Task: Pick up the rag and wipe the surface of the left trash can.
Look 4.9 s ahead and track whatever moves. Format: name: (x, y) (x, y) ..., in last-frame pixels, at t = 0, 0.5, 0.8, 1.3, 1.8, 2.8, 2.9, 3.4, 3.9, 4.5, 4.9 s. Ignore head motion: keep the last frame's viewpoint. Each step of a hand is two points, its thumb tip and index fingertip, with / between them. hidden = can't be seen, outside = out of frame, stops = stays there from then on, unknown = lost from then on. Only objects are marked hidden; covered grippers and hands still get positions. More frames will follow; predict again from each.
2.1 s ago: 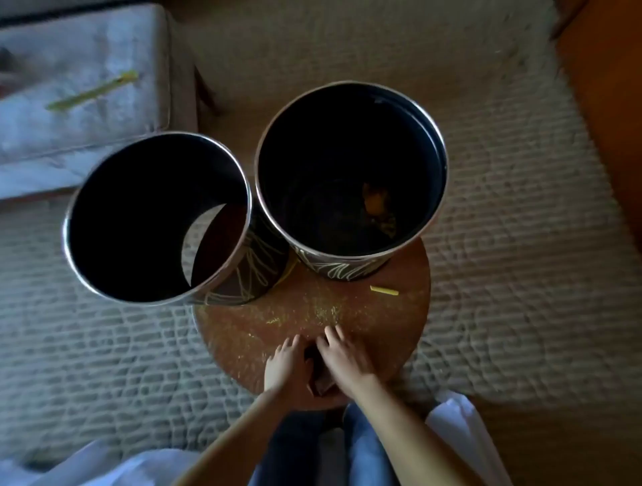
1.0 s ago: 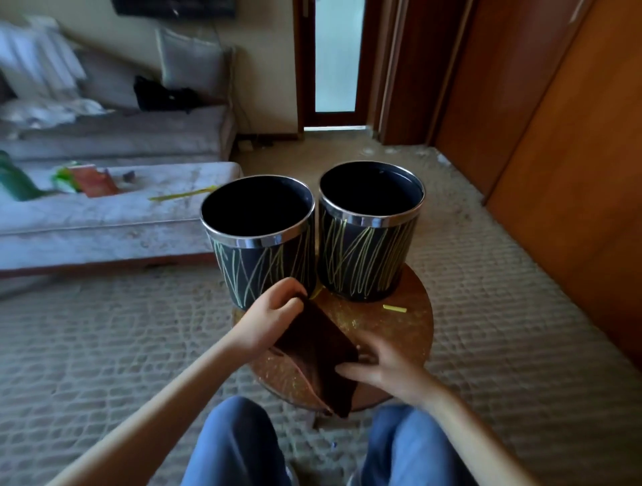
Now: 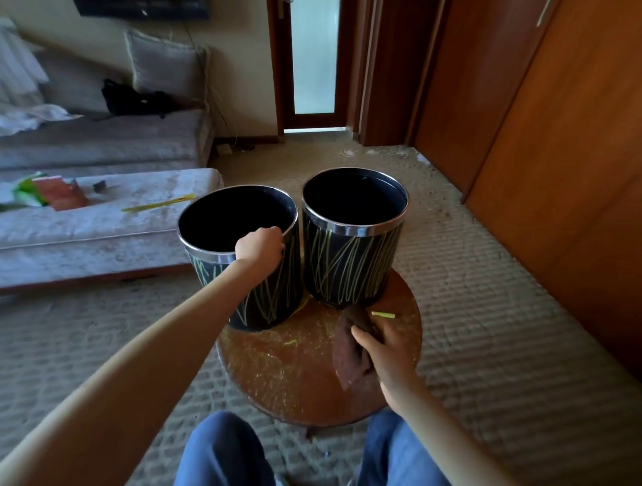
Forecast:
brown rag: (352, 347) (378, 343) (401, 328) (392, 318) (371, 301) (352, 341) (343, 323) (341, 342) (319, 328) (305, 339) (292, 290)
black trash can with chrome rim and yellow scribbles: (246, 259) (241, 293) (287, 332) (317, 348) (318, 345) (319, 345) (318, 347) (321, 347) (325, 348) (328, 349) (328, 352)
left hand: (280, 241)/(273, 243) (187, 241)/(184, 256) (209, 304)/(208, 319) (238, 311)/(251, 325) (244, 293)/(246, 276) (241, 293)/(247, 276) (241, 297)/(246, 278) (240, 298)/(246, 278) (240, 303)/(245, 281) (240, 306)/(246, 285) (238, 315)/(247, 292)
right hand: (352, 330)/(351, 320) (387, 315)/(380, 322) (399, 313)/(403, 303) (391, 337)/(382, 315) (374, 304)/(370, 297) (367, 339)/(352, 335) (356, 319)/(345, 315) (355, 339)/(342, 336) (333, 329)/(322, 324) (324, 342)/(308, 335) (309, 292)/(298, 291)

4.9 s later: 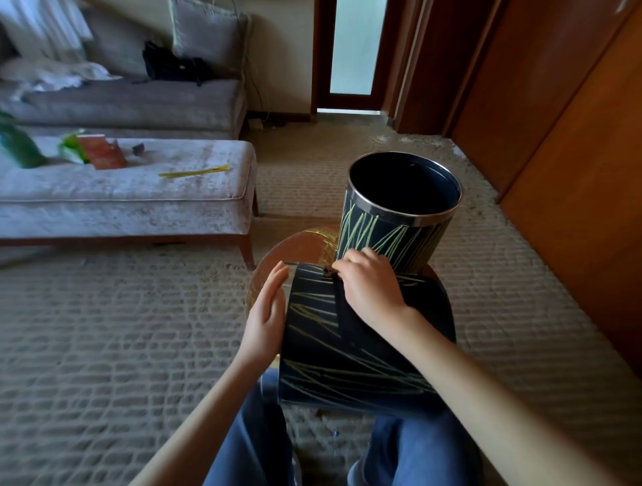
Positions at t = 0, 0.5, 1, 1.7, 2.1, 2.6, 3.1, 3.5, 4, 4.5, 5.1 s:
brown rag: (333, 273) (315, 275) (299, 286) (344, 316) (416, 350) (400, 325) (394, 356) (382, 286) (371, 283) (352, 322) (326, 333)
black trash can with chrome rim and yellow scribbles: (359, 339) (361, 342) (361, 342) (359, 346) (352, 348) (349, 332) (351, 329) (350, 335) stops
left hand: (278, 291)/(288, 270) (277, 301)/(290, 275) (277, 302)/(286, 273) (275, 304)/(285, 276) (280, 269)/(285, 292) (266, 283)/(278, 260) (269, 279)/(277, 254) (265, 291)/(275, 264) (263, 299)/(274, 268) (267, 283)/(274, 263) (268, 283)/(277, 262)
right hand: (350, 277)/(339, 275) (328, 274)/(323, 272) (313, 287)/(304, 285) (367, 312)/(352, 304) (437, 353)/(418, 339) (423, 325)/(408, 315) (406, 363)/(389, 353) (404, 292)/(390, 280) (388, 286)/(376, 278) (371, 317)/(357, 309) (344, 321)/(331, 319)

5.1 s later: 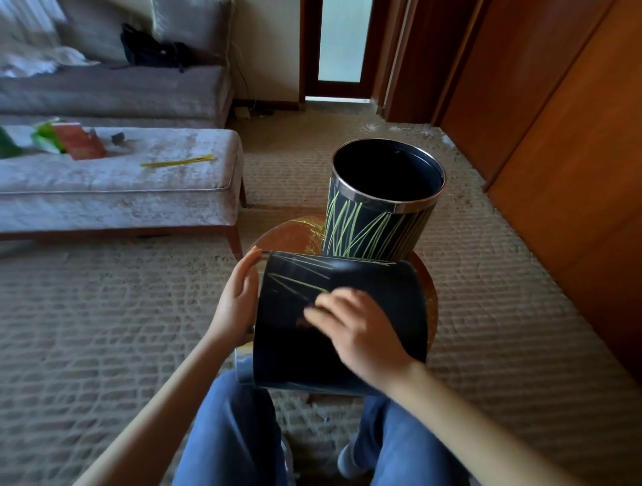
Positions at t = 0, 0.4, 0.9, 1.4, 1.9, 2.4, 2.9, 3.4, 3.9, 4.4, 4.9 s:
brown rag: (308, 321) (312, 324) (288, 292) (287, 281) (294, 291) (297, 346) (396, 327) (399, 314) (409, 294) (394, 330) (388, 317)
black trash can with chrome rim and yellow scribbles: (334, 324) (335, 325) (335, 331) (336, 338) (337, 343) (335, 340) (331, 339) (332, 319) stops
left hand: (251, 273)/(260, 251) (255, 264)/(265, 251) (249, 278)/(260, 259) (247, 291)/(257, 266) (246, 299)/(251, 271) (245, 288)/(259, 270) (258, 264)/(263, 286) (248, 282)/(250, 254) (249, 272)/(258, 263) (249, 272)/(257, 255) (251, 273)/(254, 254)
right hand: (326, 308)/(313, 307) (315, 333)/(303, 326) (309, 296)/(296, 287) (302, 279)/(287, 269) (292, 268)/(277, 261) (302, 360)/(283, 360) (421, 326)/(401, 315) (423, 314)/(405, 303) (422, 279)/(413, 271) (414, 319)/(395, 312) (392, 332)/(384, 314)

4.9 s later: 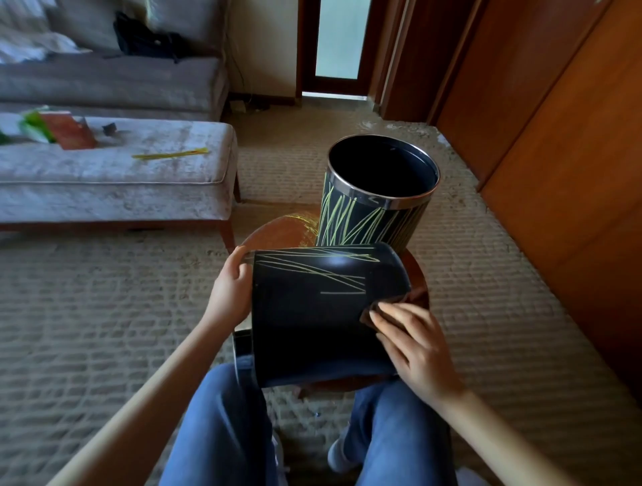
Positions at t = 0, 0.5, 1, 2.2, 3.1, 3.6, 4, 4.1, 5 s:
brown rag: (379, 313) (359, 291) (343, 281) (310, 321) (264, 282) (254, 279) (358, 331) (384, 330) (373, 285)
black trash can with chrome rim and yellow scribbles: (325, 316) (326, 317) (328, 324) (332, 327) (335, 332) (335, 331) (331, 332) (329, 330) (325, 328)
left hand: (244, 267)/(247, 248) (243, 264)/(246, 249) (242, 276)/(241, 257) (243, 270)/(246, 257) (237, 286)/(241, 266) (236, 283)/(236, 266) (242, 270)/(254, 279) (247, 266)/(249, 282) (245, 265)/(243, 250)
right hand: (383, 327)/(376, 309) (374, 292)/(361, 284) (353, 278)/(343, 274) (324, 321)/(307, 320) (277, 279)/(264, 279) (265, 272)/(253, 273) (385, 330)/(360, 318) (410, 332)/(385, 318) (396, 286)/(377, 277)

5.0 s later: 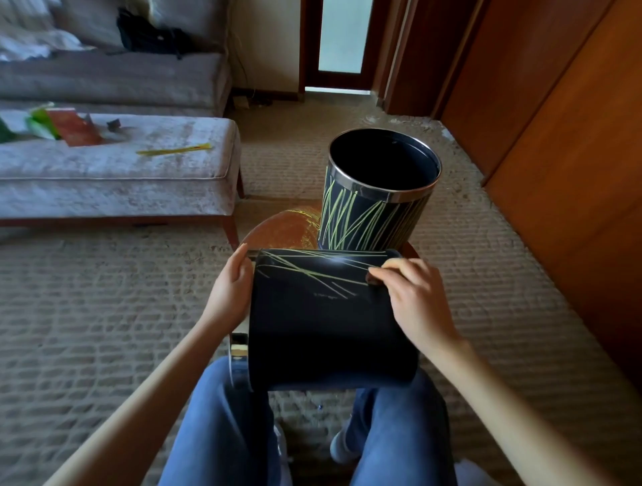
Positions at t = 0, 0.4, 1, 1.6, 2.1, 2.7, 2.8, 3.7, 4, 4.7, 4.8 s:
brown rag: (374, 278) (367, 279) (342, 271) (323, 279) (302, 273) (272, 283) (296, 307) (385, 329) (396, 315) (377, 309) (382, 269)
left hand: (247, 258)/(246, 243) (250, 262)/(248, 247) (246, 266)/(246, 249) (247, 264)/(248, 248) (245, 274)/(245, 254) (242, 280)/(243, 260) (243, 276)/(244, 255) (250, 251)/(256, 262) (252, 253)/(258, 275) (246, 245)/(247, 233) (245, 250)/(247, 236)
right hand: (397, 278)/(378, 269) (388, 279)/(369, 270) (359, 268)/(343, 264) (343, 280)/(323, 273) (318, 272)/(300, 268) (289, 281)/(272, 284) (281, 324)/(268, 330) (396, 302)/(379, 292) (405, 283)/(394, 271) (395, 303)/(378, 299) (396, 271)/(383, 260)

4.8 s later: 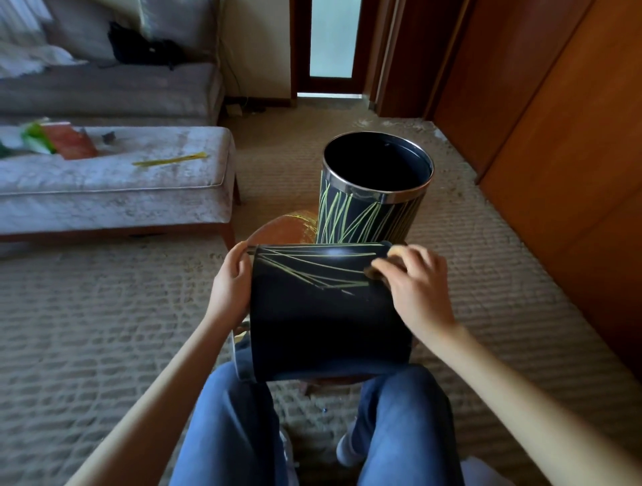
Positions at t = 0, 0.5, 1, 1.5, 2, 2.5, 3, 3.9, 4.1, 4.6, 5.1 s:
brown rag: (379, 269) (370, 319) (357, 332) (341, 329) (314, 336) (294, 317) (279, 310) (325, 339) (386, 346) (365, 298) (335, 285)
black trash can with chrome rim and yellow scribbles: (324, 312) (325, 313) (325, 311) (325, 312) (325, 313) (326, 316) (328, 321) (326, 321) (326, 322) (324, 330) (326, 332)
left hand: (244, 255)/(245, 242) (243, 258)/(246, 241) (248, 247)/(250, 237) (243, 251)/(248, 237) (244, 255)/(250, 241) (244, 255)/(251, 244) (241, 268)/(249, 249) (238, 263)/(252, 253) (244, 254)/(259, 253) (241, 267)/(248, 254) (239, 272)/(247, 255)
right hand: (394, 271)/(380, 260) (373, 321)/(352, 314) (358, 332)/(340, 326) (346, 330)/(328, 325) (315, 337)/(301, 331) (297, 323)/(282, 319) (283, 318)/(266, 315) (340, 336)/(319, 330) (402, 345)/(377, 337) (388, 295)/(366, 290) (363, 287)/(341, 275)

